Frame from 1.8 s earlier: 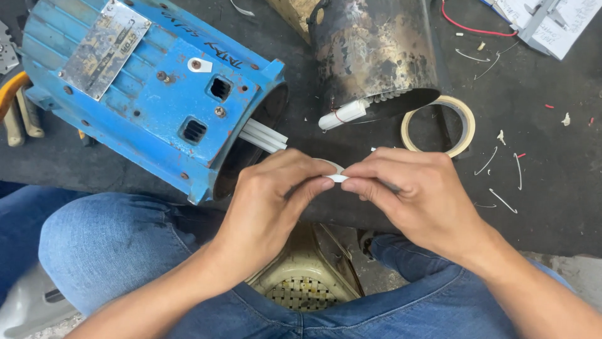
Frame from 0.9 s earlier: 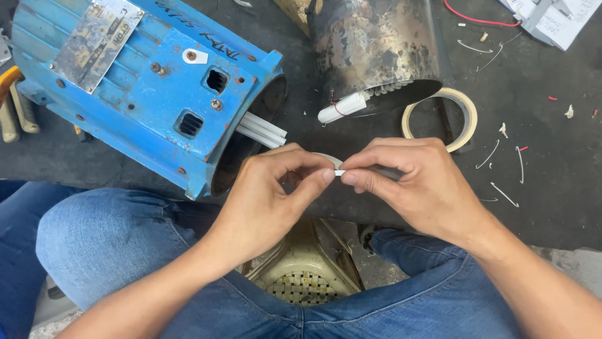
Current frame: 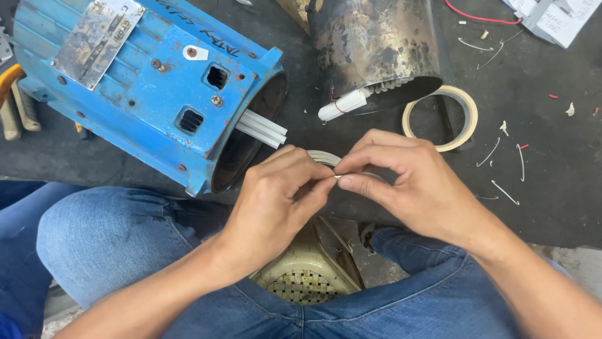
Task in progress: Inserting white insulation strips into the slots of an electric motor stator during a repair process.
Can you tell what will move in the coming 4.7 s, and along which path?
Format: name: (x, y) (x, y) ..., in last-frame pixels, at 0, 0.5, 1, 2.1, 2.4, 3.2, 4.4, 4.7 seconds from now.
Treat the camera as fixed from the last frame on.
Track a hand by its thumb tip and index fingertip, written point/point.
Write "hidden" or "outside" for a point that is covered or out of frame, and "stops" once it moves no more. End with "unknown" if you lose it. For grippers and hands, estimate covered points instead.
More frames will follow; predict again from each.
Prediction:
left hand: (334, 181)/(333, 180) (336, 181)/(339, 186) (338, 186)/(334, 190) (337, 186)/(338, 193) (343, 191)/(343, 198) (338, 186)/(341, 183) (326, 176)/(336, 178) (328, 173)/(329, 182)
right hand: (339, 182)/(334, 175) (354, 185)/(345, 183) (339, 184)/(343, 187) (350, 186)/(344, 187) (348, 191)/(337, 184) (346, 187)/(337, 179) (342, 178)/(339, 173) (343, 171)/(342, 171)

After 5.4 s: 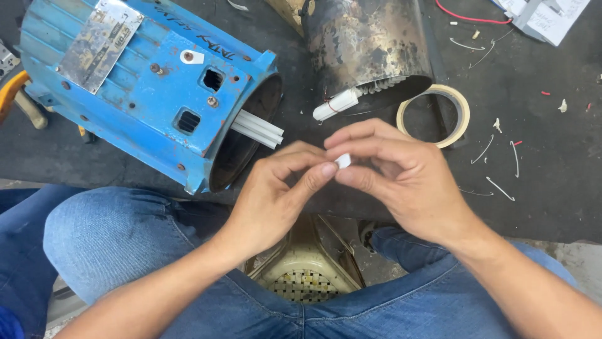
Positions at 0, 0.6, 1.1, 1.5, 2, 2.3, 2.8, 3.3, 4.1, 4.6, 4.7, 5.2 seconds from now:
white insulation strip: (342, 161) (348, 175) (333, 167) (329, 170) (331, 162) (334, 166) (332, 175) (332, 173) (338, 170) (334, 176) (332, 177) (335, 170)
left hand: (334, 169)/(343, 171) (329, 171)/(334, 166) (327, 176)/(332, 160) (324, 173)/(326, 167) (321, 172)/(320, 154) (330, 168)/(328, 152) (321, 180)/(323, 172) (323, 175)/(325, 160) (329, 172)/(327, 155) (321, 178)/(323, 169) (319, 173)/(320, 170) (331, 169)/(328, 155)
right hand: (339, 178)/(328, 155) (336, 185)/(339, 169) (338, 174)/(339, 159) (334, 169)/(335, 162) (340, 166)/(345, 152) (337, 171)/(340, 156) (333, 176)/(337, 167) (339, 173)/(339, 164) (344, 177)/(347, 157) (346, 170)/(340, 168) (347, 170)/(338, 170) (339, 179)/(337, 161)

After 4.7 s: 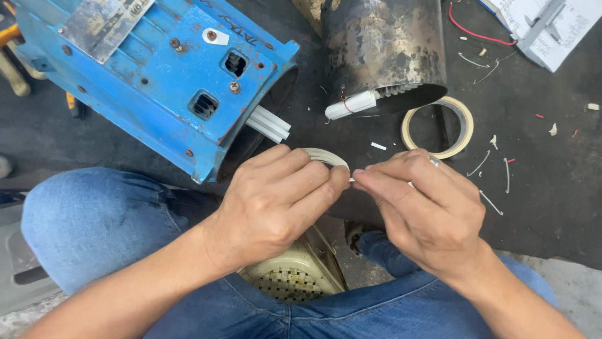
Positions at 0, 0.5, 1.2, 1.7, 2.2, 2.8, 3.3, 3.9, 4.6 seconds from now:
white insulation strip: (352, 180) (353, 173) (350, 171) (365, 142) (364, 148) hidden hidden hidden hidden
left hand: (341, 175)/(341, 171) (350, 172)/(348, 157) (344, 169)/(342, 157) (334, 168)/(328, 128) (323, 153)/(319, 141) (277, 132)/(264, 81) (330, 181)/(318, 154) (329, 170)/(335, 149) (323, 163)/(336, 156)
right hand: (366, 174)/(358, 173) (355, 183)/(357, 164) (357, 176)/(360, 163) (404, 143)/(412, 132) (402, 149)/(408, 141) (306, 131)/(302, 122) (350, 164)/(349, 154) (327, 156)/(335, 152) (346, 174)/(343, 163)

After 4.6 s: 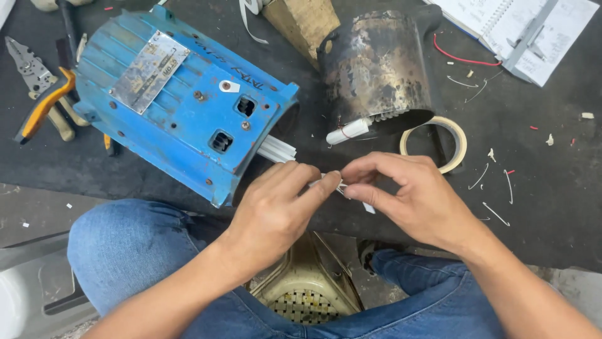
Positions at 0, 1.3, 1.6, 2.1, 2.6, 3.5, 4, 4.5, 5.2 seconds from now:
white insulation strip: (340, 186) (339, 193) (339, 196) (340, 200) (347, 201) (353, 213) (353, 214) (349, 217) (347, 213)
left hand: (324, 182)/(335, 175) (338, 201)/(341, 183) (333, 197)/(340, 194) (334, 200)/(339, 207) (333, 201)/(338, 202) (342, 215)/(343, 224) (352, 219)/(359, 219) (344, 222)/(344, 228) (348, 215)/(347, 230)
right hand: (346, 191)/(342, 180) (345, 199)/(349, 187) (342, 204)/(339, 195) (344, 202)/(345, 205) (356, 206)/(354, 204) (367, 222)/(357, 215) (360, 218)/(355, 218) (362, 223)/(359, 219) (354, 214)/(356, 216)

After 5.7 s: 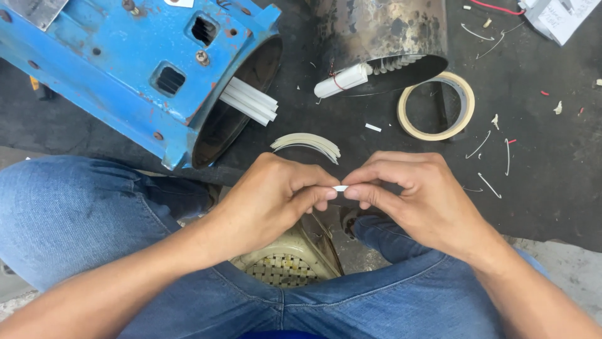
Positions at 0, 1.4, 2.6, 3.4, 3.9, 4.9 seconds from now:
white insulation strip: (340, 188) (339, 179) (339, 151) (338, 165) (338, 169) (345, 168)
left hand: (334, 191)/(343, 199) (335, 178)/(337, 197) (335, 174)/(338, 128) (334, 172)/(335, 161) (334, 177)/(333, 161) (335, 172)/(334, 149)
right hand: (345, 193)/(342, 191) (347, 175)/(349, 178) (351, 164)/(339, 136) (342, 171)/(342, 157) (338, 173)/(343, 160) (349, 177)/(359, 164)

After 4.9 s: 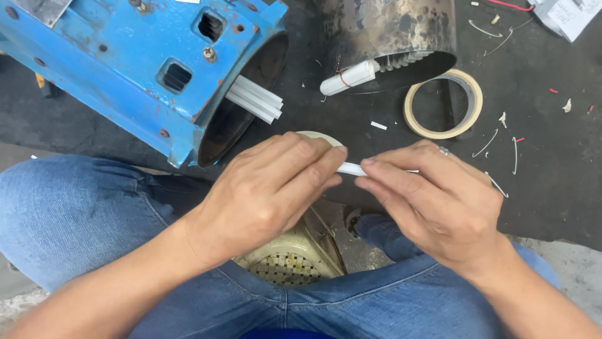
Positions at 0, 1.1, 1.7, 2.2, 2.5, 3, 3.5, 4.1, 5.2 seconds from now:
white insulation strip: (352, 169) (352, 175) (354, 171) (353, 173) (349, 170) (354, 171) (349, 170) (340, 152) hidden
left hand: (342, 174)/(341, 150) (337, 167)/(339, 163) (341, 172)/(338, 156) (345, 174)/(339, 170) (338, 171)/(332, 174) (336, 163)/(341, 156) (338, 164)/(334, 158) (341, 165)/(338, 125) (318, 165)/(307, 157)
right hand: (356, 178)/(367, 165) (351, 178)/(363, 167) (362, 179)/(365, 162) (354, 175)/(358, 165) (353, 167)/(354, 163) (352, 175)/(357, 161) (350, 172)/(350, 161) (350, 157)/(352, 147) (324, 141)/(326, 125)

